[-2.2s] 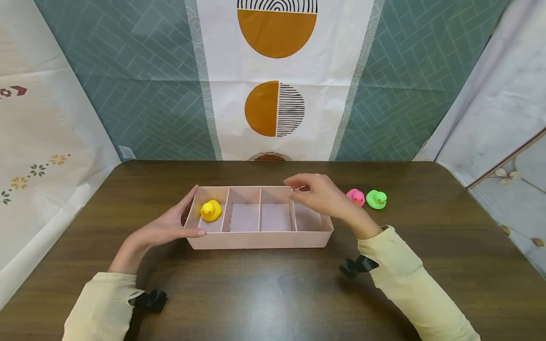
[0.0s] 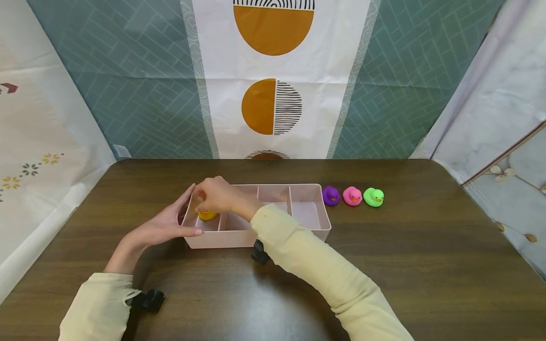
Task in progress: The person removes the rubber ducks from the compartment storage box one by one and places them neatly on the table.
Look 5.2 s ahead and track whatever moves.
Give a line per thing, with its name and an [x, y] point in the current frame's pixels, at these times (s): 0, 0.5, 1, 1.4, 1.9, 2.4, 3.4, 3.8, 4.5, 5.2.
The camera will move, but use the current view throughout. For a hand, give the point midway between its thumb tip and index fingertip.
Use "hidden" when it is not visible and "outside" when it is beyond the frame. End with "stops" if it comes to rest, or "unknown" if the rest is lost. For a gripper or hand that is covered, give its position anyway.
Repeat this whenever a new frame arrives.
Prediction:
yellow rubber duck: [207, 212] [204, 211] [203, 209] [202, 209] [206, 199] [219, 205] [258, 206] [269, 204] [294, 193] [320, 189]
right hand: [192, 205] [197, 211] [194, 210] [192, 207] [197, 195] [210, 201] [252, 201] [263, 198] [290, 189] [318, 186]

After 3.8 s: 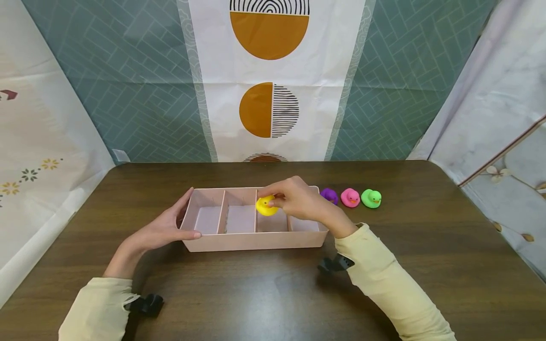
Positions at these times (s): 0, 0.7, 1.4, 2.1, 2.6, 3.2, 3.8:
yellow rubber duck: [267, 206] [291, 195] [318, 191] [347, 185] [365, 185] [388, 186] [392, 199]
right hand: [261, 201] [288, 191] [315, 188] [345, 180] [365, 181] [387, 180] [393, 195]

